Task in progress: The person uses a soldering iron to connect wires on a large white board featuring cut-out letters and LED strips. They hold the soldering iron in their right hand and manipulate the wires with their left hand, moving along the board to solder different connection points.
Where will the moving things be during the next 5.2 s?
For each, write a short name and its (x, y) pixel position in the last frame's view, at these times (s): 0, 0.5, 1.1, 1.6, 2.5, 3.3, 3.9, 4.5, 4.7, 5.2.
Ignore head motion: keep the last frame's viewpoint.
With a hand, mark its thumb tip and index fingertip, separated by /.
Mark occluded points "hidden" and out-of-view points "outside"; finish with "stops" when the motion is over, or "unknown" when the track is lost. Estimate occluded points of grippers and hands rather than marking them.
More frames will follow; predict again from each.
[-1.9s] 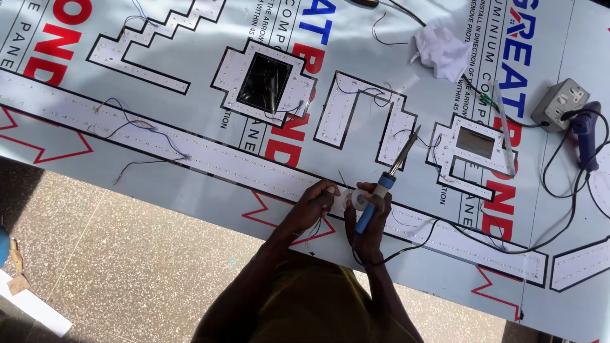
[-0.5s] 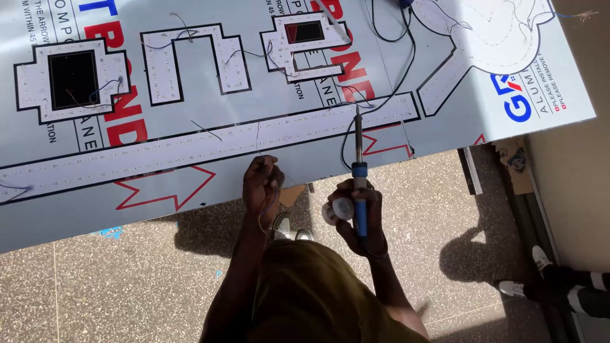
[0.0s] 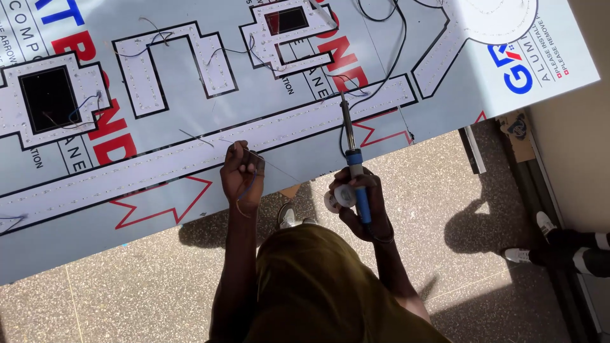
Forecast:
blue-handled soldering iron: (354, 158) (335, 168) (331, 184) (357, 171) (348, 149) (341, 150) (332, 157) (419, 153) (472, 153) outside
white spool of solder wire: (340, 197) (331, 204) (334, 216) (346, 205) (329, 183) (323, 184) (328, 190) (402, 188) (452, 187) (578, 113)
short blue and red wire pair: (247, 183) (230, 209) (207, 232) (267, 242) (261, 206) (281, 197) (291, 182) (324, 175) (361, 177) (431, 131)
left hand: (238, 147)/(243, 145) (209, 179)/(216, 177) (175, 215)/(181, 213) (260, 214)/(272, 208) (246, 172)/(262, 171) (258, 170)/(272, 155) (254, 174)/(266, 158) (310, 167)/(320, 162) (360, 164)/(368, 160) (452, 110)/(464, 110)
right hand: (338, 200)/(352, 185) (327, 213)/(338, 195) (325, 225)/(337, 209) (337, 212)/(356, 194) (329, 191)/(336, 172) (315, 187)/(328, 170) (316, 192)/(329, 177) (401, 189)/(417, 176) (459, 188)/(476, 174) (591, 110)/outside

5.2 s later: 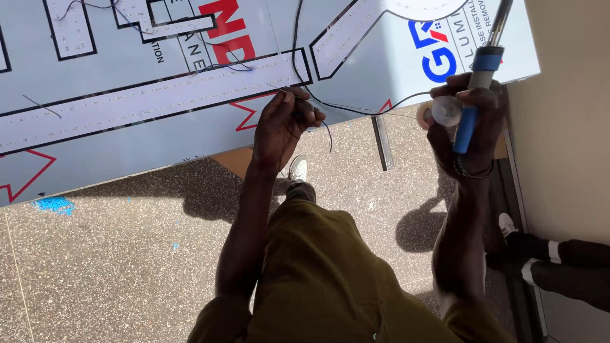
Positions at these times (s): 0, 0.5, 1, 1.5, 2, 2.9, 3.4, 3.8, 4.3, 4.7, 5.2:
blue-handled soldering iron: (487, 60) (447, 11) outside outside outside outside outside (396, 6) (387, 35) (393, 53) (390, 51)
white spool of solder wire: (439, 112) (409, 79) (364, 42) (323, 9) stops
short blue and red wire pair: (316, 120) (332, 38) outside outside outside outside stops
left hand: (289, 97)/(307, 98) outside outside outside outside outside outside (333, 30)/(330, 34) (359, 69)/(359, 70) (359, 86)/(361, 87) (361, 83)/(367, 85)
right hand: (436, 110)/(458, 100) (411, 50)/(429, 31) outside outside outside outside (429, 1)/(424, 2) (391, 35)/(390, 28) (371, 62)/(380, 55) (379, 77)/(387, 74) (380, 73)/(384, 75)

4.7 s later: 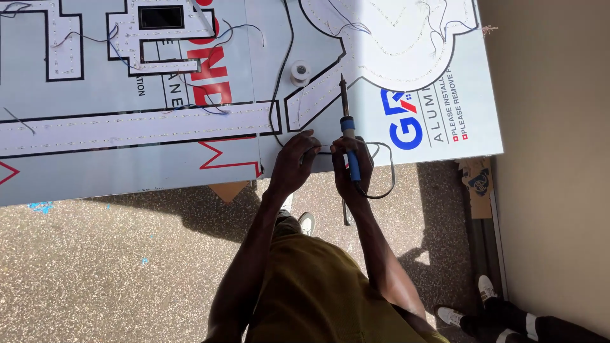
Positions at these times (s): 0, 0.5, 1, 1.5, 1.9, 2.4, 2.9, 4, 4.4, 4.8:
blue-handled soldering iron: (347, 125) (345, 122) (362, 89) (406, 75) (358, 61) (386, 34) (379, 24) outside outside outside
white spool of solder wire: (300, 72) (300, 72) (300, 72) (293, 72) (258, 67) stops
left hand: (318, 147)/(321, 148) (319, 145)/(325, 147) (318, 102)/(321, 102) (283, 77)/(295, 66) (289, 73)/(309, 55) (287, 24)/(292, 27) (312, 30)/(308, 36) outside outside outside
right hand: (333, 144)/(339, 143) (336, 140)/(338, 143) (347, 113)/(358, 112) (382, 95)/(393, 97) (336, 78)/(342, 79) (361, 55)/(366, 60) (375, 39)/(373, 34) outside outside outside

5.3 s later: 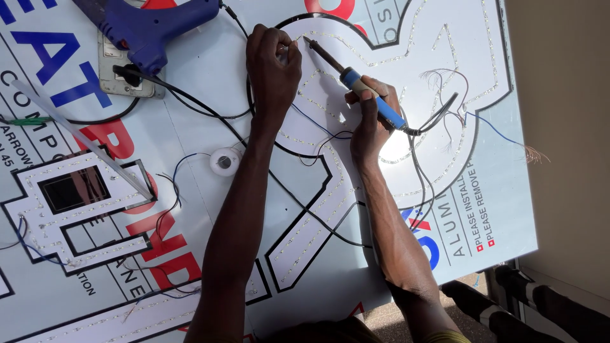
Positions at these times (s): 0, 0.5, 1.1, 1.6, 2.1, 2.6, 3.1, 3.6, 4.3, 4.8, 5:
blue-handled soldering iron: (350, 78) (350, 78) (349, 77) (349, 77) (348, 77) (374, 67) (373, 30) stops
left hand: (291, 46)/(288, 49) (293, 48)/(291, 49) (294, 48)/(291, 50) (294, 47)/(292, 49) (295, 46)/(293, 49) (288, 51)/(290, 49) (285, 40)/(292, 35) (285, 42)/(294, 39) stops
right hand: (367, 91)/(363, 81) (367, 90)/(361, 82) (368, 90)/(363, 82) (369, 89)/(362, 82) (367, 90)/(361, 82) (400, 76)/(388, 69) (415, 22)/(387, 32) (410, 20)/(386, 27) (409, 20)/(388, 33) (408, 19)/(385, 29) (411, 18)/(386, 27)

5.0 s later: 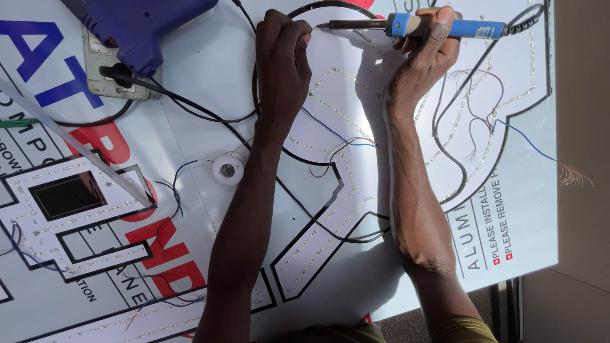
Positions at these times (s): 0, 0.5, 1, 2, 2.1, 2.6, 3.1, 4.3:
blue-handled soldering iron: (398, 26) (397, 25) (403, 23) (412, 26) (405, 31) (362, 62) (357, 120) (442, 60)
short blue and red wire pair: (174, 189) (174, 189) (174, 189) (174, 189) (174, 189) (168, 189) (151, 201) (231, 75)
left hand: (296, 38)/(309, 37) (295, 39)/(309, 35) (301, 34)/(311, 34) (279, 100)/(277, 74) (222, 136)/(233, 119) (145, 219)/(156, 206) (133, 224)/(136, 216) (264, 89)/(278, 92)
right hand: (449, 16)/(416, 23) (449, 15)/(414, 23) (456, 13)/(419, 23) (467, 6)/(427, 24) (457, 8)/(418, 24) (414, 41)/(379, 42) (400, 107)/(371, 108) (495, 54)/(455, 54)

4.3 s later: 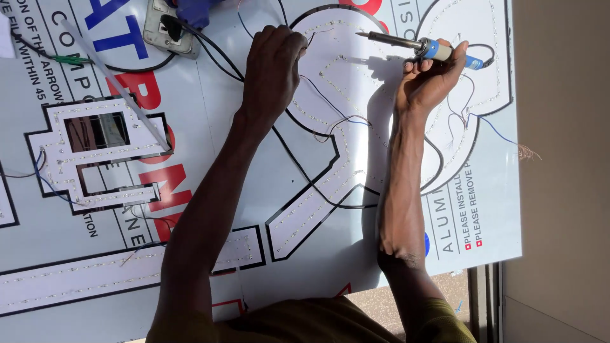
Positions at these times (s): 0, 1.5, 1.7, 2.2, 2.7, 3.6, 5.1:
blue-handled soldering iron: (429, 50) (403, 25) (400, 23) (398, 23) (399, 24) (404, 25) (413, 28)
short blue and red wire pair: (262, 43) (275, 22) (275, 21) (275, 21) (276, 22) (277, 20) (300, 20)
left hand: (289, 52)/(300, 54) (314, 21)/(324, 22) (316, 18)/(326, 18) (316, 20)/(324, 22) (313, 22)/(325, 23) (309, 30)/(324, 25) (299, 23)/(307, 8)
right hand: (467, 46)/(439, 47) (442, 21)/(416, 22) (438, 19)/(411, 21) (436, 19)/(409, 20) (436, 20)/(409, 22) (442, 20)/(412, 23) (457, 24)/(427, 29)

